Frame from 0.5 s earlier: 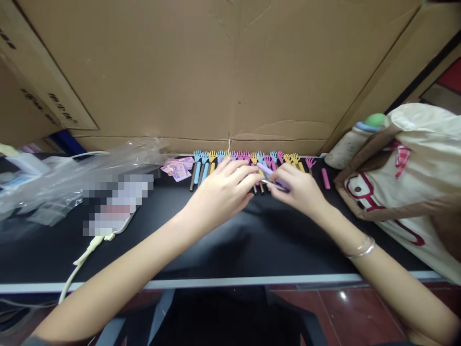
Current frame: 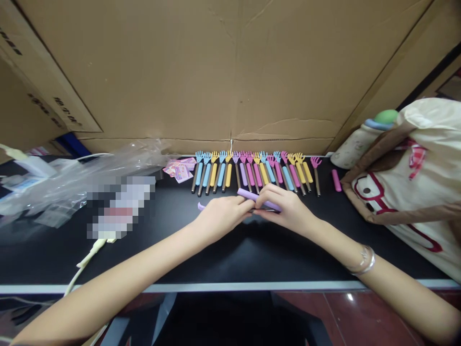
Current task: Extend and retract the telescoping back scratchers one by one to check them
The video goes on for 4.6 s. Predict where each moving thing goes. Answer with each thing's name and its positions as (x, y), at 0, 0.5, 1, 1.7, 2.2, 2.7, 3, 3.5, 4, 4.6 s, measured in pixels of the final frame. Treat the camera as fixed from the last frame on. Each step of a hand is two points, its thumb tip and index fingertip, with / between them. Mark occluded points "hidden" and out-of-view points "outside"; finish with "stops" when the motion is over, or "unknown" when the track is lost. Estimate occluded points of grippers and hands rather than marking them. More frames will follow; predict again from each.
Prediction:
purple claw back scratcher with metal shaft: (229, 206) (217, 205) (200, 197) (199, 205) (199, 202) (200, 202) (200, 203) (201, 199) (204, 200) (203, 203)
purple handle sleeve: (259, 199) (266, 191) (263, 201) (261, 203) (263, 203) (262, 211) (263, 214) (263, 203) stops
left hand: (248, 213)/(248, 206) (223, 207)/(232, 205) (206, 199)/(215, 197) (206, 203)/(213, 201) (208, 202)/(216, 200) (209, 204)/(216, 201) (209, 204)/(220, 202) (211, 201)/(217, 195) (213, 200)/(217, 196) (210, 205)/(216, 204)
right hand: (256, 209)/(258, 208) (268, 194)/(256, 182) (262, 205)/(247, 197) (259, 204)/(246, 200) (260, 206)/(248, 201) (258, 209)/(247, 210) (258, 210)/(249, 214) (258, 202)/(247, 200) (260, 202)/(250, 196) (258, 206)/(247, 199)

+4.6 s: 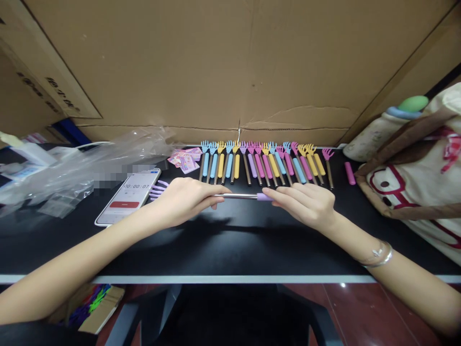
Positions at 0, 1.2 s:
left hand: (222, 197)/(227, 196) (216, 194)/(216, 190)

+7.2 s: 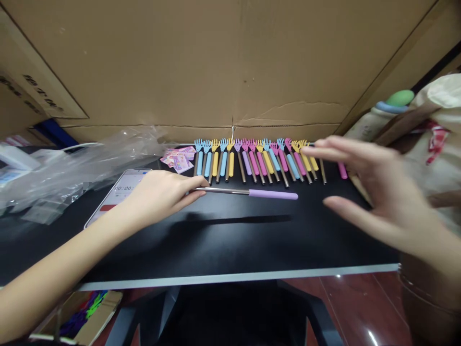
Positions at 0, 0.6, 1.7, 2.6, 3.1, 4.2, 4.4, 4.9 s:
purple claw back scratcher with metal shaft: (212, 189) (212, 195) (212, 195) (214, 190) (211, 192) (218, 192) (218, 195) (221, 190)
purple handle sleeve: (274, 194) (271, 197) (271, 196) (271, 193) (271, 192) (275, 197) (275, 200) (283, 188)
left hand: (203, 190)/(199, 187) (203, 196)/(199, 195) (208, 196)/(205, 199) (209, 192)/(208, 188) (199, 197)/(205, 191) (184, 192)/(182, 188) (185, 193)/(183, 191) (184, 193)/(185, 191)

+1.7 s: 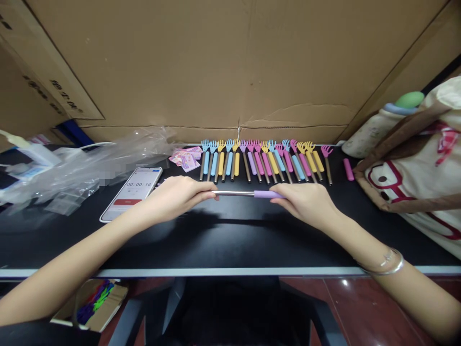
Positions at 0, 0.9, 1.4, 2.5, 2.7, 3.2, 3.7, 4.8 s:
purple claw back scratcher with metal shaft: (219, 192) (221, 188) (218, 189) (224, 190) (224, 193) (228, 188) stops
purple handle sleeve: (277, 195) (276, 192) (276, 192) (280, 196) (280, 199) (288, 188) (282, 195) (283, 189)
left hand: (215, 193)/(211, 197) (217, 189)/(215, 186) (207, 194)/(212, 189) (192, 189)/(191, 185) (193, 190)/(191, 188) (192, 190)/(193, 188) (195, 184)/(196, 182) (195, 189)/(194, 186)
right hand: (271, 197)/(273, 194) (267, 191)/(274, 202) (269, 193)/(273, 191) (274, 197)/(278, 205) (273, 200)/(277, 210) (288, 190)/(286, 190) (282, 190)/(283, 205) (280, 191)/(279, 191)

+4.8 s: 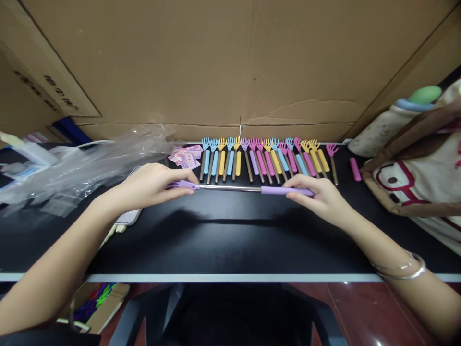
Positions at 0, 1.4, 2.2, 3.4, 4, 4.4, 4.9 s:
right hand: (284, 193)/(283, 193) (287, 194)/(286, 193) (289, 190)/(286, 200) (286, 184)/(285, 190) (288, 193)/(283, 194) (284, 185)/(282, 197) (290, 190)/(286, 186)

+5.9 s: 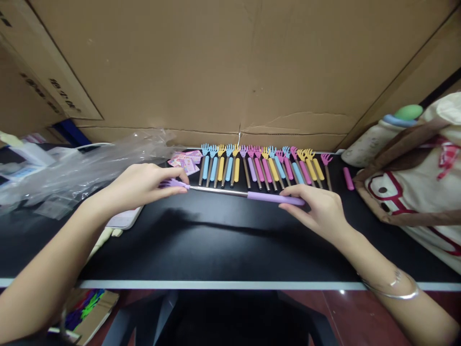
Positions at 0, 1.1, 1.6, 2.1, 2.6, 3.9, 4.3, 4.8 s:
purple claw back scratcher with metal shaft: (215, 190) (220, 196) (220, 196) (222, 196) (223, 195) (222, 197) (222, 198) (220, 194)
left hand: (189, 189)/(184, 186) (194, 200)/(182, 204) (192, 196)/(189, 191) (195, 198)/(192, 196) (197, 198)/(193, 195) (198, 199)/(194, 196) (197, 198)/(194, 194) (196, 194)/(192, 192)
right hand: (281, 202)/(282, 196) (282, 199)/(280, 196) (277, 199)/(279, 212) (283, 198)/(280, 197) (283, 195)/(283, 198) (278, 198)/(281, 203) (278, 198)/(281, 206) (283, 201)/(278, 200)

